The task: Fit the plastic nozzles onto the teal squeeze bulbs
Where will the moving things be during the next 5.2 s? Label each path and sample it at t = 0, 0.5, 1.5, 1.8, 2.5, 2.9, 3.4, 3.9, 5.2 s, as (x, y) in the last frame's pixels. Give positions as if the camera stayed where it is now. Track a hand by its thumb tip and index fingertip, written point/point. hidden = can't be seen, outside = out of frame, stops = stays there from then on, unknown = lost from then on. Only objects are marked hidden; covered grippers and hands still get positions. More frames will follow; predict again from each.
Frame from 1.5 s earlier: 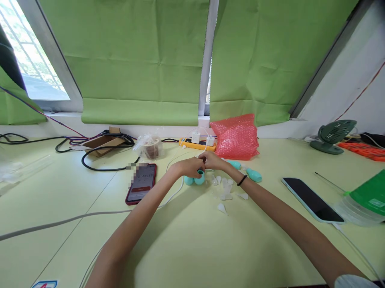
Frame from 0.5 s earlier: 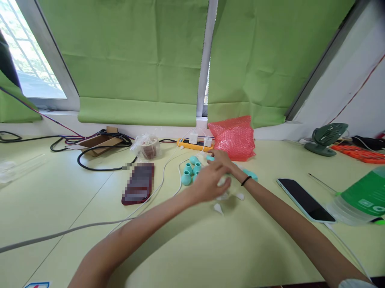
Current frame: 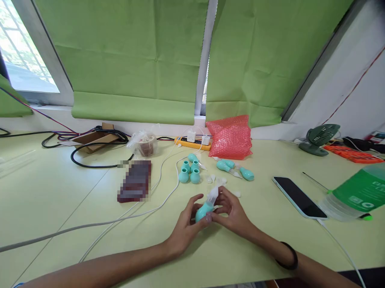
teal squeeze bulb: (203, 213) (196, 218) (192, 221) (195, 222) (191, 223) (191, 225) (192, 226) (190, 217) (203, 228)
white pointed nozzle tip: (214, 193) (213, 205) hidden hidden hidden hidden hidden hidden hidden
clear plastic nozzle tube: (211, 201) (207, 210) (194, 200) (193, 200) (196, 202) (197, 203) (197, 202) (196, 198) (213, 221)
left hand: (210, 216)/(205, 198) (206, 218)/(205, 219) (194, 202)/(198, 205) (198, 204)/(194, 201) (197, 201)/(200, 205) (199, 202)/(199, 209) (198, 203)/(198, 211) (196, 199)/(197, 206) (212, 230)/(209, 231)
right hand: (209, 215)/(213, 197) (213, 193)/(219, 209) (203, 203)/(211, 209) (208, 197)/(215, 203) (205, 207)/(203, 204) (205, 210)/(203, 211) (205, 209)/(202, 210) (207, 201)/(206, 202) (201, 210)/(216, 220)

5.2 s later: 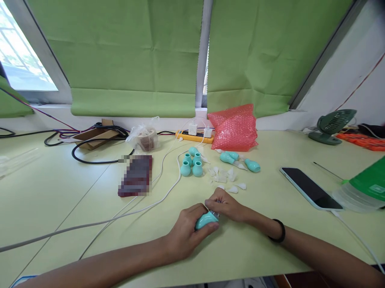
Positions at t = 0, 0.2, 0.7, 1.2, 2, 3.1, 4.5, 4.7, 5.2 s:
teal squeeze bulb: (206, 221) (205, 217) (190, 180) (190, 177) stops
teal squeeze bulb: (193, 151) (193, 151) (193, 151) (193, 151) (193, 151) (194, 205) (195, 223) stops
clear plastic nozzle tube: (216, 214) (224, 192) (221, 168) (218, 163) hidden hidden hidden hidden hidden
clear plastic nozzle tube: hidden hidden hidden hidden hidden (202, 194) (203, 200) stops
left hand: (216, 223)/(212, 224) (211, 218)/(214, 211) (190, 183)/(193, 171) (189, 182)/(192, 171) (201, 212)/(211, 205) (202, 199)/(206, 197) (208, 209)/(202, 211) stops
right hand: (204, 203)/(220, 213) (211, 185)/(225, 195) (214, 170)/(218, 168) (215, 165)/(216, 164) (204, 158)/(207, 159) (217, 170)/(226, 182) (209, 206)/(208, 203) (210, 208)/(208, 204) (211, 203)/(208, 203)

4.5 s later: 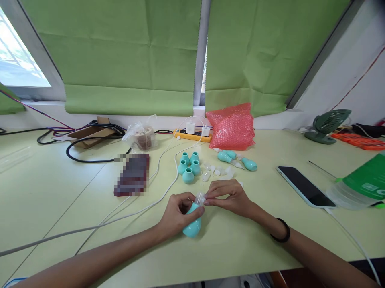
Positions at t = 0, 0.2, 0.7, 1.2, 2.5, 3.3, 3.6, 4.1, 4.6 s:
teal squeeze bulb: (192, 222) (192, 224) (192, 223) (193, 219) (194, 221) (192, 204) (199, 214) (202, 217) (191, 192)
clear plastic nozzle tube: (200, 199) (200, 201) (200, 200) (198, 196) (198, 200) (204, 196) (208, 186) (215, 169) hidden
left hand: (205, 208)/(199, 211) (206, 210)/(199, 213) (204, 210)/(198, 213) (203, 204)/(197, 206) (203, 206)/(198, 209) (204, 205)/(199, 207) (209, 218)/(203, 220) (209, 223)/(211, 208) (195, 195)/(197, 184)
right hand: (206, 206)/(205, 202) (207, 207)/(205, 203) (208, 202)/(205, 202) (206, 199)/(202, 199) (207, 203)/(206, 207) (210, 187)/(207, 181) (204, 201)/(214, 215) (213, 163)/(221, 171) (204, 159)/(207, 161)

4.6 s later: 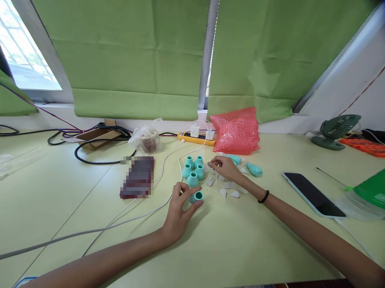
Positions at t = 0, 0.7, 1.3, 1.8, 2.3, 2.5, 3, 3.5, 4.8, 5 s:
teal squeeze bulb: (229, 161) (228, 161) (242, 165) (219, 225) (202, 227) (199, 225) (204, 228) (206, 235) (202, 235) (200, 232)
white pointed nozzle tip: hidden hidden hidden (198, 205) (219, 218) (226, 197) (230, 201) stops
clear plastic nozzle tube: hidden hidden hidden (206, 213) (211, 222) (212, 218) (205, 205) (207, 209) (208, 208) (205, 206)
left hand: (200, 200)/(202, 189) (194, 192)/(196, 181) (193, 198)/(191, 187) (208, 221)/(212, 216) (215, 229)/(212, 219) (213, 223)/(212, 219) (206, 204)/(210, 210) (209, 206)/(210, 215) (209, 205)/(209, 215) (208, 204)/(208, 213)
right hand: (209, 164)/(211, 165) (228, 165)/(228, 157) (236, 173)/(238, 165) (213, 238)/(222, 229) (218, 212)/(228, 226) (225, 191)/(234, 206) (218, 195)/(218, 190) (215, 212)/(212, 211) (219, 212)/(218, 215) (223, 202)/(224, 206)

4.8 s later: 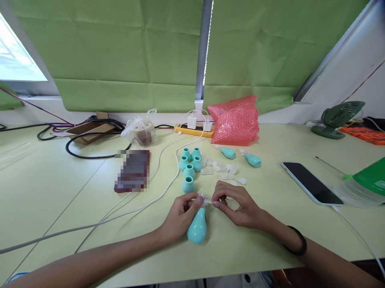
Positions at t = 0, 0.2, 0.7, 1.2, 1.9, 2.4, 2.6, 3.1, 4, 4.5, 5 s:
teal squeeze bulb: (197, 227) (195, 225) (195, 217) (206, 226) (200, 207) (205, 202) (211, 157) (207, 149) stops
teal squeeze bulb: (229, 153) (229, 153) (229, 153) (229, 153) (229, 153) (229, 153) (229, 153) (229, 153) (223, 214) (206, 226) hidden
clear plastic nozzle tube: (203, 200) (200, 198) (208, 207) (216, 224) (205, 197) (198, 183) stops
white pointed nozzle tip: (217, 146) (217, 146) (217, 146) (217, 146) (217, 146) (217, 146) hidden hidden (196, 212) (195, 204) (209, 250)
left hand: (204, 197)/(205, 207) (204, 196)/(204, 205) (211, 210)/(205, 215) (220, 236)/(216, 229) (207, 213)/(210, 201) (204, 215)/(204, 196) (200, 214)/(205, 193) (214, 245)/(229, 229) (209, 212)/(198, 225) (202, 209)/(204, 208) (219, 263)/(216, 238)
right hand: (215, 204)/(214, 206) (219, 194)/(220, 198) (216, 189)/(213, 186) (207, 209)/(221, 223) (212, 174)/(215, 171) (208, 202)/(204, 196) (212, 152)/(213, 151) (212, 142)/(214, 140) (220, 219)/(210, 211) (212, 226)/(208, 211) (231, 279)/(220, 236)

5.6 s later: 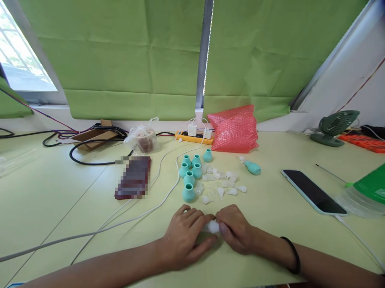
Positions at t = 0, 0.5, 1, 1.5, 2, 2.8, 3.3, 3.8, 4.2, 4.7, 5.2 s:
teal squeeze bulb: hidden (198, 227) (192, 220) (196, 217) (200, 219) (196, 243) (195, 244) (197, 239) stops
white pointed nozzle tip: (214, 227) (214, 216) (227, 174) (232, 177) stops
left hand: (213, 238)/(215, 225) (210, 227)/(214, 212) (206, 222)/(205, 213) (200, 207)/(206, 197) (200, 210)/(203, 198) (205, 209)/(202, 203) (206, 210)/(202, 203) (204, 206)/(196, 202) stops
right hand: (220, 228)/(223, 237) (215, 202)/(225, 220) (229, 171)/(239, 185) (217, 200)/(217, 196) (213, 204)/(208, 201) (210, 223)/(207, 218) (212, 223)/(206, 220) (211, 220)/(208, 220) (212, 220)/(209, 220) (212, 217)/(210, 219) (211, 220)/(207, 219)

